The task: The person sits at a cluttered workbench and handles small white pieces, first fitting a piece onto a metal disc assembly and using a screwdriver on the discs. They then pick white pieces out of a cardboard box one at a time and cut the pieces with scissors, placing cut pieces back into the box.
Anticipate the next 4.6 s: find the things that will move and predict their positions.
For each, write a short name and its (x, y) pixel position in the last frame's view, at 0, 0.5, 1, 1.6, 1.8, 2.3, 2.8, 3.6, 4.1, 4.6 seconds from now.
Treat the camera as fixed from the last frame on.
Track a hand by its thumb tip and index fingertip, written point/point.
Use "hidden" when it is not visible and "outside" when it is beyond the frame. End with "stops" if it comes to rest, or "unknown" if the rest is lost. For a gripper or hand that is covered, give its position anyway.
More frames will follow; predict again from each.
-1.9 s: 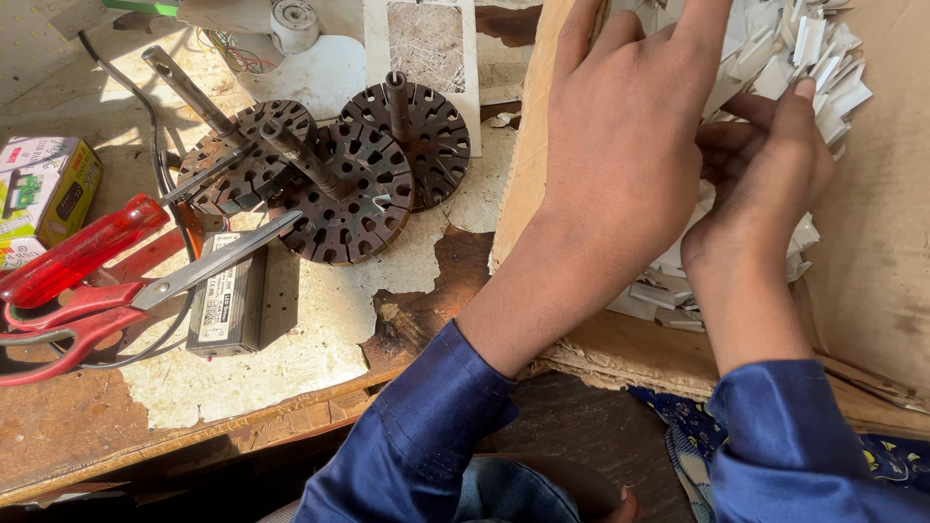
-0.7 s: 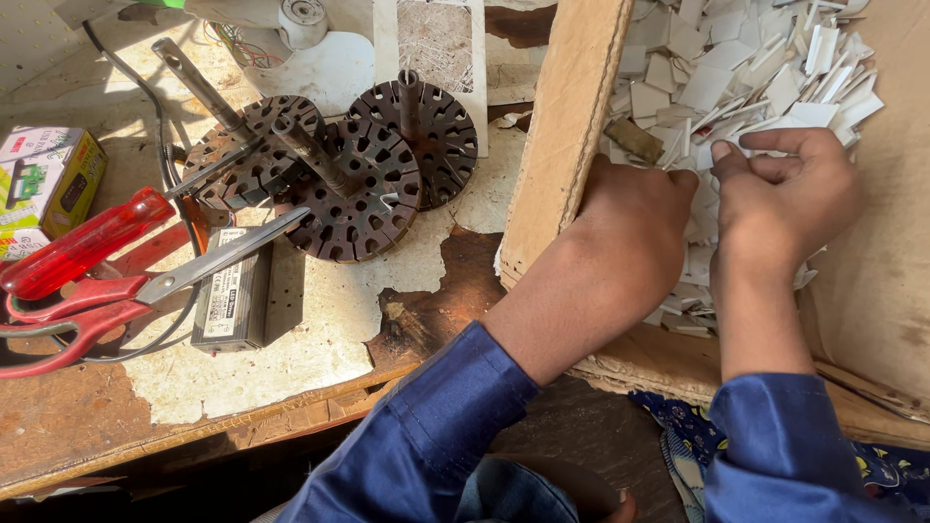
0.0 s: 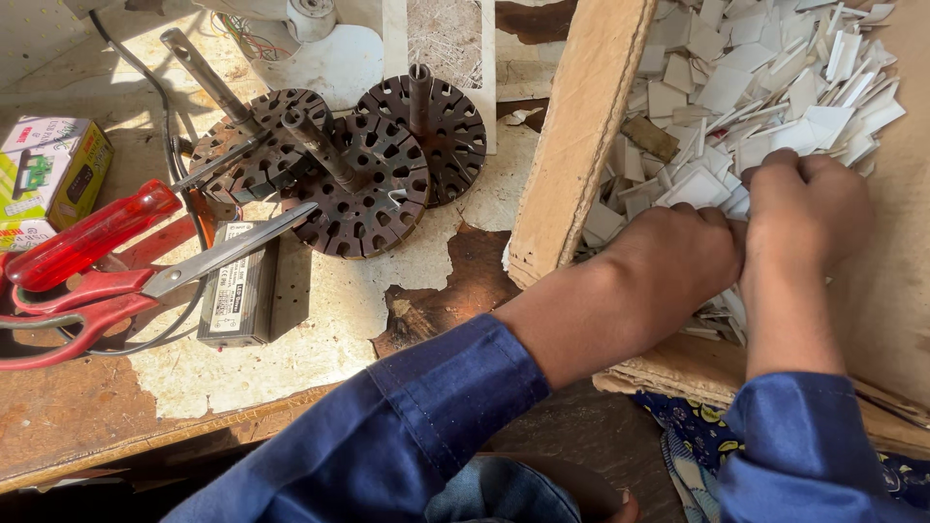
cardboard box: (756, 182) (756, 182) (756, 182) (756, 182) (756, 182) (756, 182) (770, 179) (776, 182) (769, 201) (787, 203)
long white strip: hidden hidden (783, 140) (775, 56) (809, 76) (724, 188) hidden hidden hidden hidden
left hand: (681, 278)/(709, 245) (665, 261)/(697, 208) (654, 196)/(666, 130) (685, 153)/(674, 90) (681, 166)/(667, 101) (672, 187)/(652, 116) (640, 234)/(625, 173) (681, 271)/(681, 158) (709, 295)/(743, 192) (720, 309)/(768, 248)
right hand: (776, 159)/(764, 174) (750, 179)/(743, 164) (789, 159)/(781, 140) (731, 144)/(824, 61) (724, 157)/(779, 98) (768, 147)/(769, 133) outside/(922, 208) outside outside/(924, 168) outside

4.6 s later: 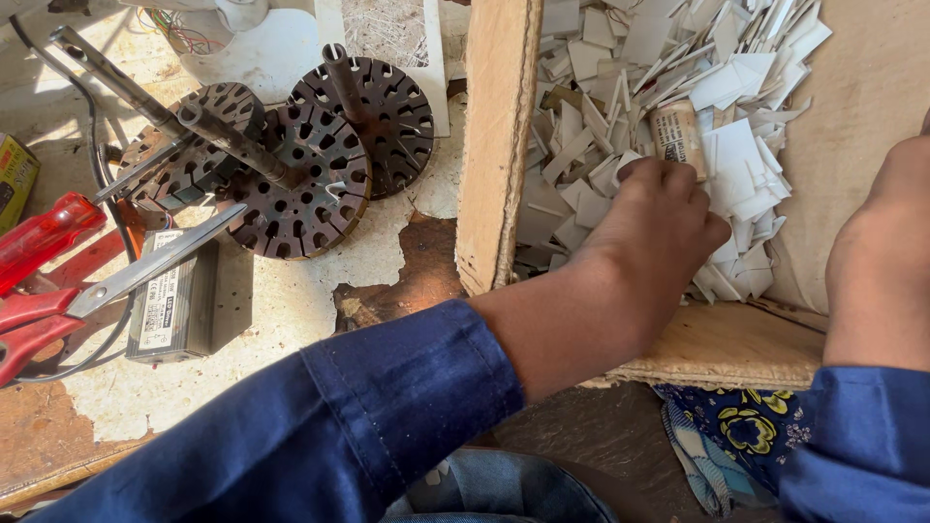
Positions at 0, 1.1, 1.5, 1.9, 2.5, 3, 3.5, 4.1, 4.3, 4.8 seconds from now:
cardboard box: (712, 167) (714, 193) (705, 175) (695, 176) (701, 167) (693, 172) (691, 175) (682, 161) (692, 158) (695, 150)
left hand: (648, 291)/(697, 219) (731, 148)/(824, 102) (758, 117)/(792, 110) (717, 142)/(759, 110) (787, 229)/(812, 217) (736, 210)/(816, 175) (715, 214)/(745, 217) (787, 178)/(821, 153) (821, 68)/(874, 30) (679, 72)/(692, 11)
right hand: outside/(892, 84) outside/(929, 76) outside/(917, 49) outside/(908, 51) outside outside outside outside outside (920, 103)/outside

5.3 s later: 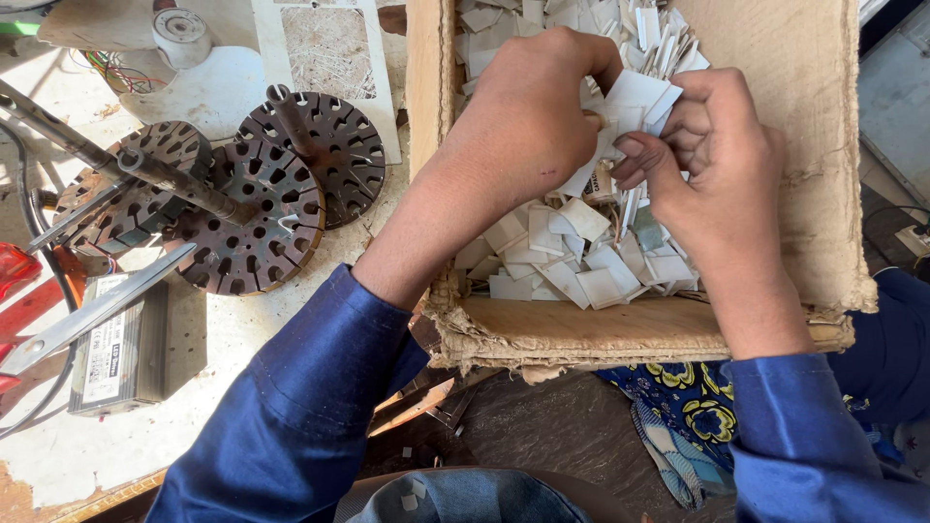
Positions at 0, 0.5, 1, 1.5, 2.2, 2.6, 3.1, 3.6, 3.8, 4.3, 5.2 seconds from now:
small white piece: (642, 105) (646, 112) (665, 106) (679, 103) (657, 113) (664, 121) (666, 112) (685, 103) (689, 102) (737, 86) (731, 95)
left hand: (590, 121)/(612, 78) (580, 131)/(617, 93) (554, 127)/(606, 75) (603, 124)/(595, 55) (586, 96)/(600, 46) (585, 91)/(598, 34) (563, 96)/(594, 47) (632, 114)/(650, 34) (615, 107)/(635, 42) (615, 86)/(659, 9) (656, 118)/(663, 81)
right hand: (638, 129)/(664, 90) (654, 133)/(668, 101) (670, 129)/(693, 106) (683, 118)/(710, 100) (674, 133)/(681, 106) (684, 126)/(697, 98) (682, 123)/(708, 91) (679, 124)/(723, 97) (691, 123)/(728, 93) (728, 113)/(774, 96) (701, 123)/(765, 102)

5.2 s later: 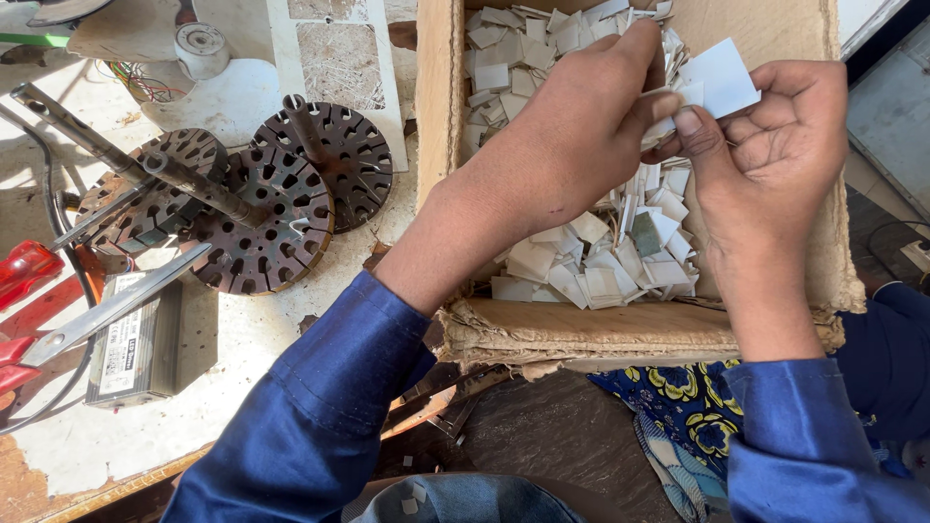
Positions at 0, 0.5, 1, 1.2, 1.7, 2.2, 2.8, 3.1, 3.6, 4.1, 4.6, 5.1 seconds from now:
cardboard box: (636, 167) (637, 154) (589, 99) (509, 151) stops
red-handled scissors: (44, 349) (44, 349) (44, 349) (44, 349) (44, 349) (44, 349) (44, 349) (44, 349) (44, 349) (44, 349) (43, 360) outside
small white piece: (715, 80) hidden hidden hidden hidden (298, 266) (294, 289) (297, 297) (281, 313) (288, 302) (272, 305) (297, 301)
small white piece: hidden hidden hidden hidden hidden hidden (289, 308) (238, 338) (242, 336) stops
left hand: (642, 103)/(647, 65) (587, 41)/outside outside (270, 218)/(268, 174) (244, 332)/(245, 303) (272, 316)/(267, 279) (240, 330)/(238, 302) (206, 360)/(209, 339) (197, 407)/(200, 345) outside outside outside
right hand: (687, 108)/(748, 85) (734, 88)/(736, 71) (626, 127)/(621, 132) (611, 139)/(587, 76) (337, 307)/(343, 261) (314, 265)/(324, 272) (318, 286)/(315, 276) (305, 298)/(312, 291) (294, 316)/(293, 306) (297, 304)/(298, 297) (281, 314)/(279, 303) (306, 308)/(302, 304)

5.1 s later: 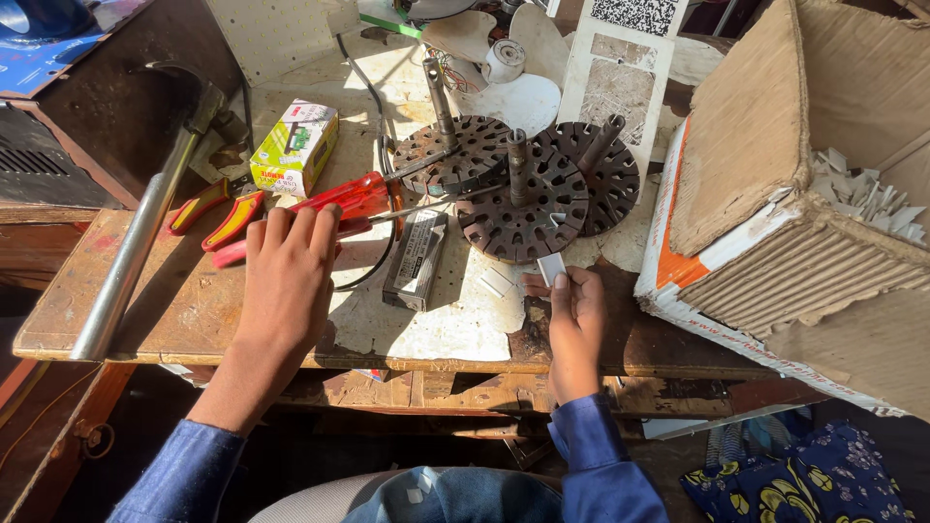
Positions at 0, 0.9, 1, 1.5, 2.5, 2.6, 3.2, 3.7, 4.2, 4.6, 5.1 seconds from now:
red-handled scissors: (356, 224) (460, 277) (462, 279) (467, 286) (441, 273) (458, 291) (483, 310) (486, 304) (486, 305) stops
small white piece: (552, 269) (572, 267) (572, 268) (595, 281) (566, 262) (570, 265) (556, 266) stops
left hand: (326, 253)/(326, 205) (407, 296)/(420, 240) (394, 305)/(410, 252) (379, 339)/(406, 273) (404, 347)/(373, 291) (422, 366)/(397, 302) (450, 388)/(423, 345) (452, 384)/(433, 343) (450, 387)/(436, 342) (455, 367)/(424, 371) (432, 387)/(416, 374)
right hand: (560, 277)/(552, 273) (575, 282)/(570, 268) (576, 281)/(570, 268) (593, 286)/(579, 265) (570, 268)/(570, 259) (576, 272)/(579, 262) (564, 277)/(567, 265) (562, 276)/(561, 265) (567, 275)/(567, 265) (565, 276)/(565, 268) (561, 283)/(560, 274)

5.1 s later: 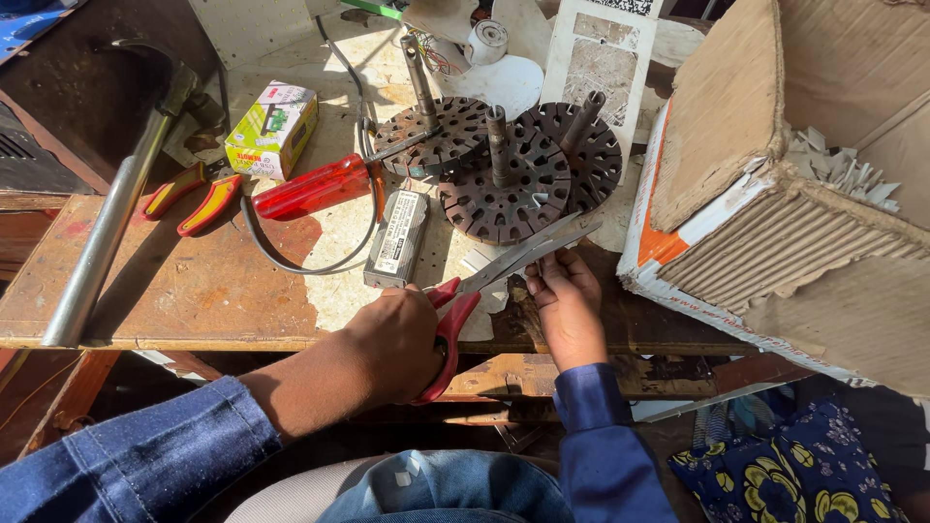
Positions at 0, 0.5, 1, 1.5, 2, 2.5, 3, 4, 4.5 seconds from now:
left hand: (420, 363)/(403, 351) (428, 356)/(399, 354) (440, 356)/(403, 343) (441, 347)/(409, 342) (438, 343)/(412, 342) (442, 337)/(421, 336) (442, 333)/(417, 337) (434, 329)/(412, 326) (421, 350)/(429, 307)

